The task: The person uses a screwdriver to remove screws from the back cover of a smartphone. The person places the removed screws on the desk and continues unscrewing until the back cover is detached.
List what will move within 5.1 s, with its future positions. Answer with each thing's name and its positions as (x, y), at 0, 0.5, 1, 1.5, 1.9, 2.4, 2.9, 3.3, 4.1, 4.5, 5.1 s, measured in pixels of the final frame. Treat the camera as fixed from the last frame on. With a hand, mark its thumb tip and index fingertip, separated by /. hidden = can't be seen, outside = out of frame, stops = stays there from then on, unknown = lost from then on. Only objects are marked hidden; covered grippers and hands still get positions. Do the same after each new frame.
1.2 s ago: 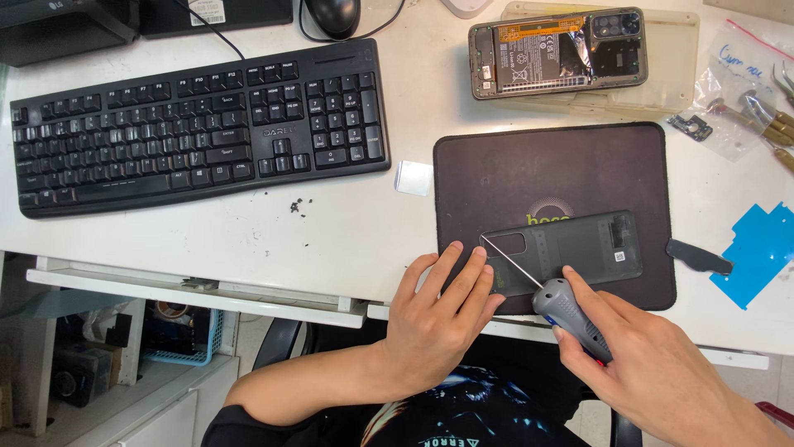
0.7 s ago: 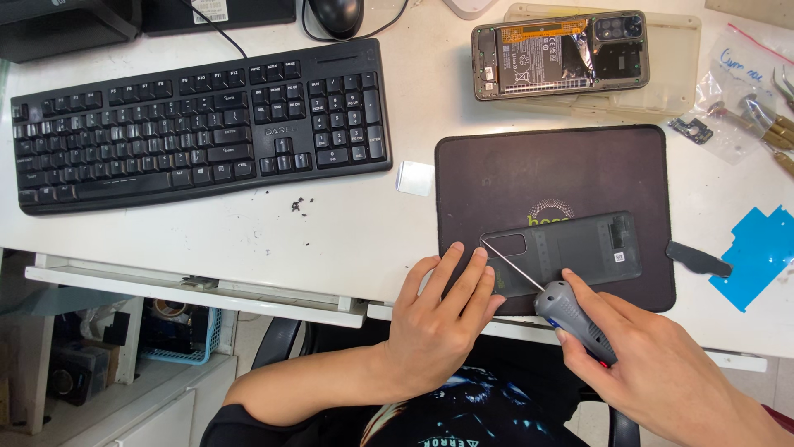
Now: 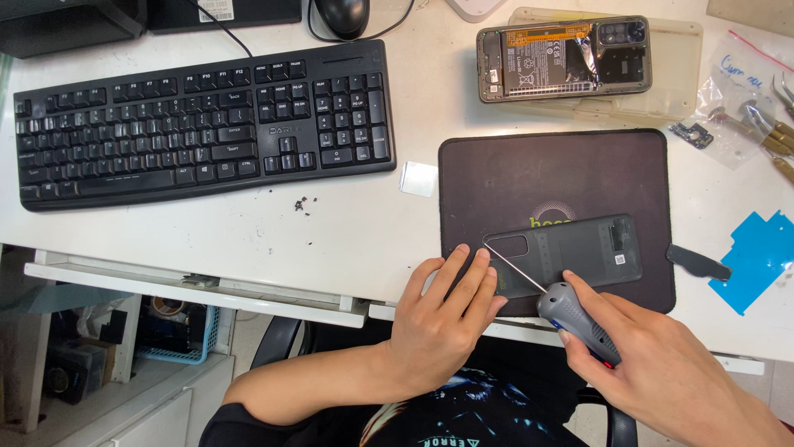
gray electric screwdriver tool: (569, 317) (574, 311) (571, 311) (586, 300) (592, 291) (587, 287) (585, 290) (590, 289) (589, 287) (587, 291) (586, 294)
dark phone back cover: (562, 256) (562, 255) (560, 254) (552, 275) (548, 283) stops
left hand: (503, 305)/(489, 274) (502, 305)/(488, 274) (498, 304)/(480, 246) (481, 292)/(465, 179) (480, 290)/(471, 177) (479, 291)/(473, 180) (479, 292)/(475, 188) (479, 293)/(478, 191) (479, 291)/(478, 191) (479, 293)/(482, 195) (478, 292)/(487, 205)
right hand: (564, 344)/(573, 280) (568, 337)/(578, 274) (567, 336)/(572, 271) (586, 331)/(583, 258) (593, 324)/(588, 252) (588, 320)/(581, 252) (587, 322)/(574, 253) (585, 319)/(582, 250) (586, 318)/(583, 251) (589, 322)/(577, 255) (591, 325)/(573, 258)

